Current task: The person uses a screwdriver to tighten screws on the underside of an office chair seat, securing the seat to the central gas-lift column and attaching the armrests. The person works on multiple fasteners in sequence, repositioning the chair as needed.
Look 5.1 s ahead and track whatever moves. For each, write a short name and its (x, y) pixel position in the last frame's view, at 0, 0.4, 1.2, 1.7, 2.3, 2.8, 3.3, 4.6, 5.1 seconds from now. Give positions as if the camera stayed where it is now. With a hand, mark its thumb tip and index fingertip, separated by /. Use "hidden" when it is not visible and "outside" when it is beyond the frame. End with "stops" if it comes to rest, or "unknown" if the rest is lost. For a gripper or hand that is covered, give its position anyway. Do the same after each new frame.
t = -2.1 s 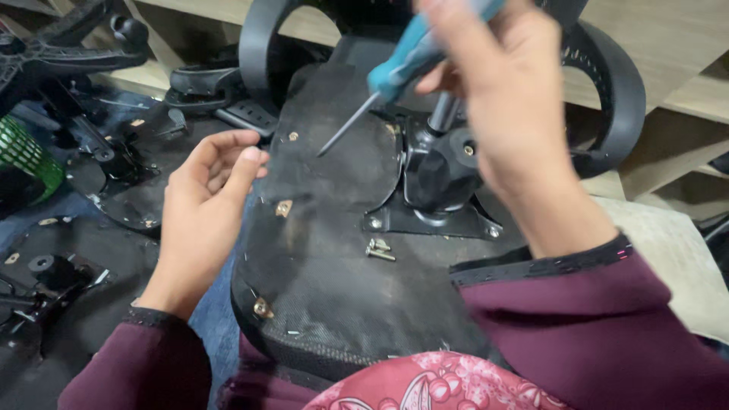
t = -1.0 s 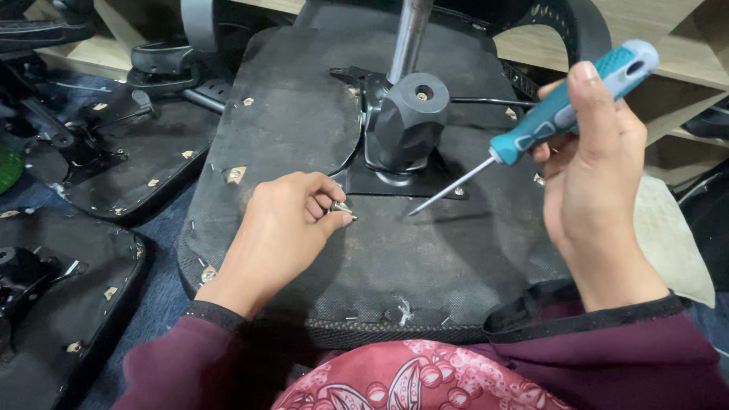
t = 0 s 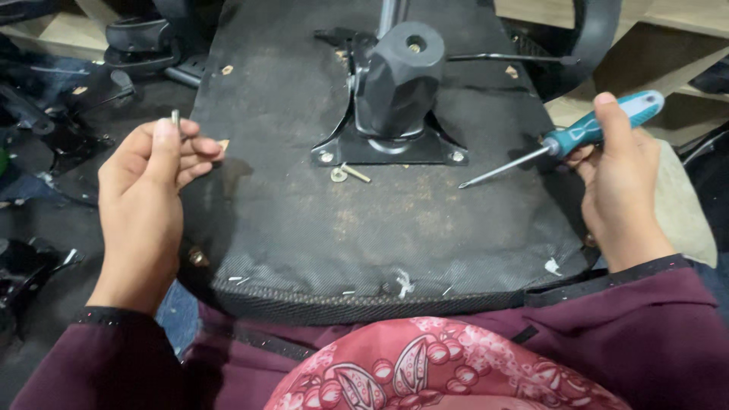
teal-handled screwdriver: (569, 138) (573, 136) (588, 132) (686, 34) outside outside outside outside outside
silver screw: (175, 120) (222, 129) (455, 36) outside hidden hidden hidden hidden hidden
left hand: (167, 121)/(197, 127) (220, 138)/(223, 138) outside (525, 21)/outside (484, 59)/(500, 49) (492, 69)/(506, 54) (495, 77)/(500, 54) (489, 82)/(500, 61) (491, 83)/(499, 62)
right hand: (608, 103)/(595, 127) (615, 99)/(601, 123) (646, 84)/(621, 102) outside outside outside outside outside outside

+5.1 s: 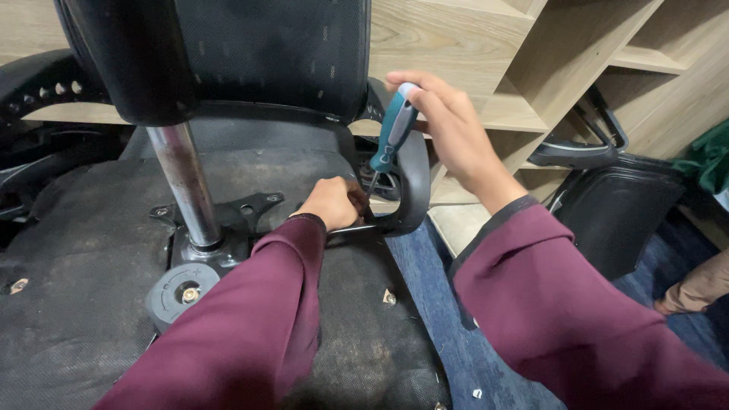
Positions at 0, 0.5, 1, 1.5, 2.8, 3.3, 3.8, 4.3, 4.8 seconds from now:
teal-handled screwdriver: (386, 150) (381, 149) (376, 149) (368, 150) (376, 153) (379, 155) stops
left hand: (359, 222)/(364, 200) (355, 204)/(366, 198) (357, 204)/(364, 188) (358, 203)/(362, 188) (387, 151)/(366, 117) (389, 149)/(365, 116) (400, 150)/(389, 112) (386, 151)/(374, 105) (391, 158)/(371, 116)
right hand: (409, 92)/(389, 80) (400, 91)/(384, 67) (393, 97)/(381, 75) (379, 106)/(373, 78) (378, 98)/(368, 84) (377, 114)/(367, 85) (377, 111)/(370, 96) (383, 119)/(390, 94) (374, 121)/(389, 104)

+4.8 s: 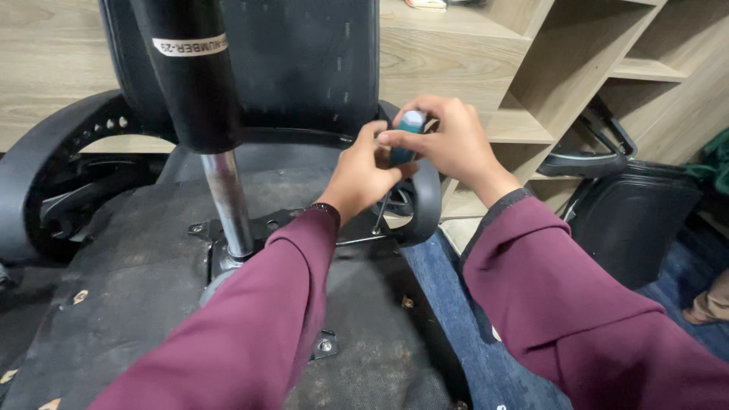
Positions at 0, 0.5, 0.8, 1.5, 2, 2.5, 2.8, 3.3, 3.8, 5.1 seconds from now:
left hand: (403, 173)/(384, 136) (408, 171)/(382, 141) (407, 177)/(374, 130) (400, 169)/(390, 142) (402, 175)/(384, 129) (399, 173)/(382, 133) (400, 175)/(375, 131) (398, 175)/(388, 132) (409, 179)/(397, 140) (415, 188)/(404, 132)
right hand: (386, 140)/(400, 125) (378, 144)/(385, 116) (385, 142)/(395, 125) (398, 142)/(388, 110) (389, 138)/(398, 118) (389, 146)/(400, 113) (397, 141)/(414, 117) (400, 143)/(409, 120) (408, 152)/(397, 120) (410, 149)/(430, 126)

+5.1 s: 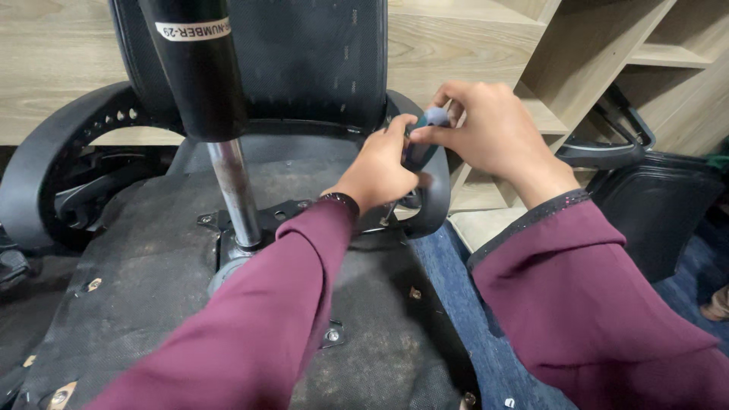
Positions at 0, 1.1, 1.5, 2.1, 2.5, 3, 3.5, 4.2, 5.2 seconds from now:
left hand: (422, 178)/(411, 120) (420, 157)/(411, 115) (415, 157)/(420, 119) (425, 169)/(403, 109) (412, 167)/(414, 130) (339, 196)/(342, 180) (317, 243)/(316, 230) (308, 257)/(306, 243) (304, 261)/(306, 246)
right hand: (417, 138)/(437, 114) (425, 137)/(423, 114) (425, 131)/(427, 112) (409, 133)/(433, 122) (402, 142)/(420, 123) (414, 105)/(412, 104) (396, 120)/(445, 113) (415, 133)/(422, 104) (415, 131)/(421, 111)

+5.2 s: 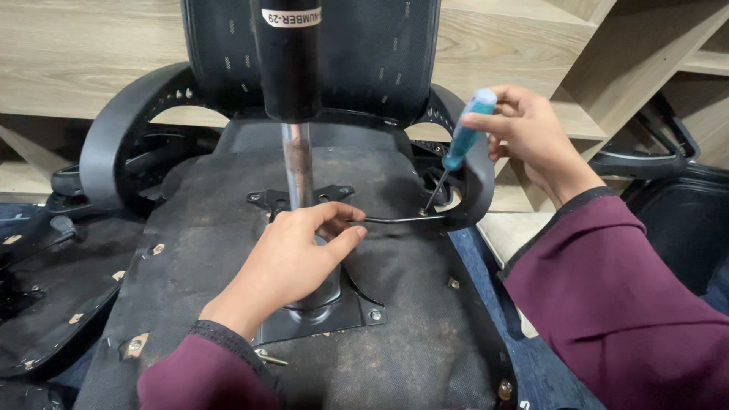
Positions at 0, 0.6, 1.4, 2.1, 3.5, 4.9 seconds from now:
left hand: (357, 233)/(356, 222) (360, 232)/(358, 220) (353, 215)/(356, 218) (350, 218)/(357, 221) stops
right hand: (466, 119)/(472, 102) (472, 121)/(467, 95) (476, 131)/(474, 97) (462, 134)/(469, 120) (467, 123)/(469, 96) (461, 125)/(487, 91)

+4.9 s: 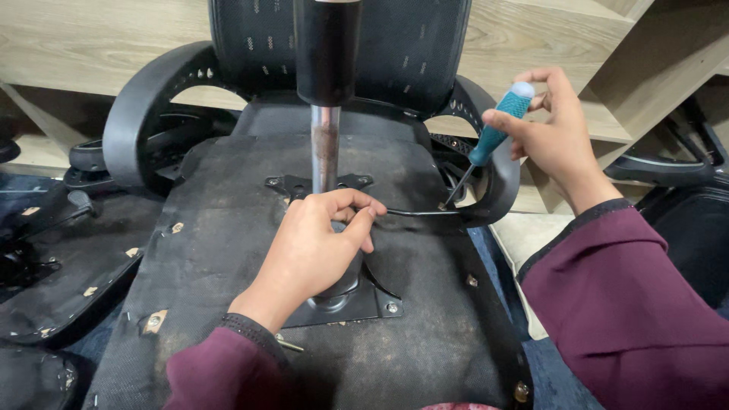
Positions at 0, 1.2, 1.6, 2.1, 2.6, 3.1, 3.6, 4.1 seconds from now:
right hand: (490, 117)/(519, 82) (505, 100)/(495, 79) (486, 98)/(485, 81) (485, 103)/(506, 93) (497, 100)/(486, 79) (495, 105)/(502, 94) (508, 108)/(493, 86) (493, 109)/(497, 83)

